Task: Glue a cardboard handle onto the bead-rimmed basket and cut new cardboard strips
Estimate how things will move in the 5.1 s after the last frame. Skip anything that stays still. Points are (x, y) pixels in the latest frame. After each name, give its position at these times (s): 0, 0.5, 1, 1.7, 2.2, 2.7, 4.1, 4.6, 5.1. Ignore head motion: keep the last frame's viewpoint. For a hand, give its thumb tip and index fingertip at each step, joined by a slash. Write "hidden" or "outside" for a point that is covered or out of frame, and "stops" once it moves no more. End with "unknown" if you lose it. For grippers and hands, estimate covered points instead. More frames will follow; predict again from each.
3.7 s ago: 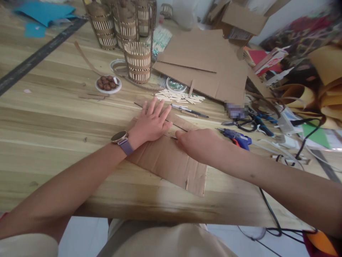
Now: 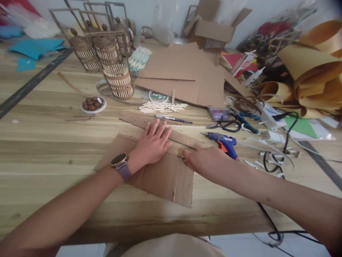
black and yellow utility knife: (183, 157) (194, 162) (206, 167) (170, 153) (189, 160) hidden (153, 148) (158, 149) (199, 164)

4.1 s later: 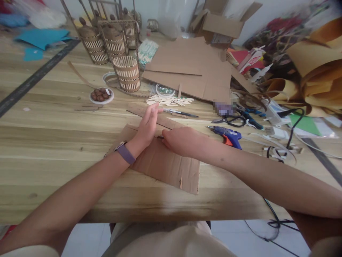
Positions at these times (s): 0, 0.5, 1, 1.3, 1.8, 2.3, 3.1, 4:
printed cardboard piece: (158, 158) (158, 158) (158, 158) (158, 158) (158, 158) (158, 157) (167, 156) (168, 170)
black and yellow utility knife: (162, 138) (166, 139) (205, 156) (222, 150) (219, 151) stops
left hand: (153, 107)/(160, 104) (153, 108)/(159, 104) (153, 108)/(159, 105) (157, 109)/(162, 106) (163, 113)/(166, 116) (146, 163)/(156, 132) (150, 143)/(146, 145) (141, 196)/(143, 189)
right hand: (165, 140)/(168, 140) (174, 141)/(173, 141) (219, 156)/(209, 156) (217, 154)/(220, 152) unknown

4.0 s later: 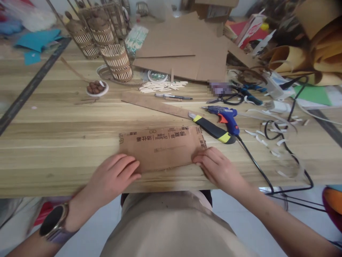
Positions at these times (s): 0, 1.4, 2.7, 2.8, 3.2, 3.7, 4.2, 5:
printed cardboard piece: (161, 148) (161, 147) (162, 145) (163, 144) stops
black and yellow utility knife: (212, 128) (212, 128) (212, 128) (212, 128) (212, 128) (212, 128) (212, 128) (233, 163)
left hand: (139, 171)/(140, 167) (131, 167)/(138, 163) (159, 161)/(159, 146) (159, 160)/(159, 147) (158, 156)/(161, 146) (157, 155)/(163, 144) (160, 159)/(162, 143) (159, 158)/(161, 143)
right hand: (198, 161)/(192, 163) (151, 166)/(159, 166) (165, 164)/(174, 162) (165, 163)/(174, 160) (163, 154)/(171, 153) (185, 145)/(185, 145) (196, 133)/(198, 127) (238, 169)/(222, 159)

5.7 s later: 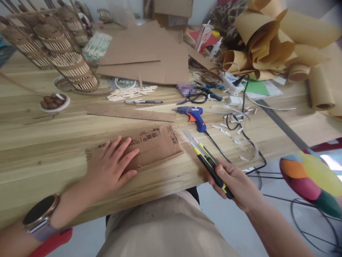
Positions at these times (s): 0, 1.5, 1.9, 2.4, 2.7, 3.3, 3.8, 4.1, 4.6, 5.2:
printed cardboard piece: (134, 151) (136, 164) (135, 164) (134, 163) (133, 163) (132, 160) (132, 157) (131, 153) stops
black and yellow utility knife: (210, 166) (207, 200) (207, 204) (206, 189) (206, 189) (201, 165) (196, 156) (190, 146) (189, 147) (190, 153)
left hand: (135, 169)/(136, 151) (161, 183)/(168, 161) (161, 184)/(168, 161) (161, 172)/(164, 151) (162, 167)/(162, 147) (150, 176)/(163, 164) (148, 169)/(161, 158) (148, 160)/(160, 150) stops
right hand: (212, 165)/(206, 171) (216, 206)/(203, 189) (212, 212)/(203, 192) (211, 200)/(203, 179) (211, 200)/(204, 179) (205, 172)/(198, 155) (199, 161)/(192, 147) (190, 150)/(185, 138) (190, 151)/(186, 140) (191, 156)/(186, 145)

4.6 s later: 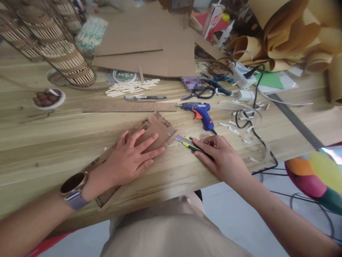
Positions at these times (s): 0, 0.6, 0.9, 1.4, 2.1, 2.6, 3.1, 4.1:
printed cardboard piece: (134, 154) (134, 154) (134, 154) (131, 161) (131, 162) (133, 161) (132, 162) (125, 161)
black and yellow utility knife: (195, 147) (196, 154) (194, 155) (187, 146) (188, 146) (188, 152) (185, 157) (180, 150)
left hand: (150, 159)/(163, 150) (150, 158)/(164, 150) (150, 158)/(161, 146) (157, 159)/(157, 136) (157, 160)/(154, 132) (157, 160)/(154, 133) (158, 164)/(168, 140) (151, 166)/(164, 134)
right hand: (196, 151)/(191, 139) (197, 157)/(191, 145) (195, 160)/(188, 147) (189, 150)/(182, 138) (192, 152)/(185, 141) (190, 159)/(183, 147) (187, 162)/(181, 149) (180, 155)/(174, 143)

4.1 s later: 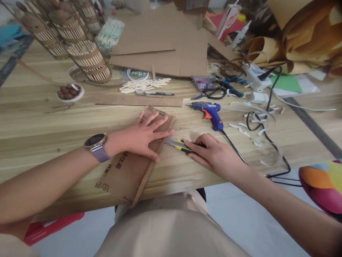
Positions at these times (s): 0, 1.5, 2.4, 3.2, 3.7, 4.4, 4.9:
printed cardboard piece: (135, 153) (139, 152) (140, 142) stops
black and yellow utility knife: (188, 147) (182, 159) (182, 144) (180, 150) (180, 157) (178, 162) (175, 163)
left hand: (159, 161)/(173, 131) (140, 211)/(160, 171) (145, 187)/(161, 139) (144, 188)/(162, 133) (147, 187)/(163, 134) (148, 187)/(163, 136) (155, 155)/(164, 137)
right hand: (188, 152)/(182, 141) (187, 165)/(179, 153) (184, 150)/(178, 140) (183, 156)/(178, 147) (182, 161)/(178, 152) (183, 166)/(178, 157) (183, 168)/(177, 159)

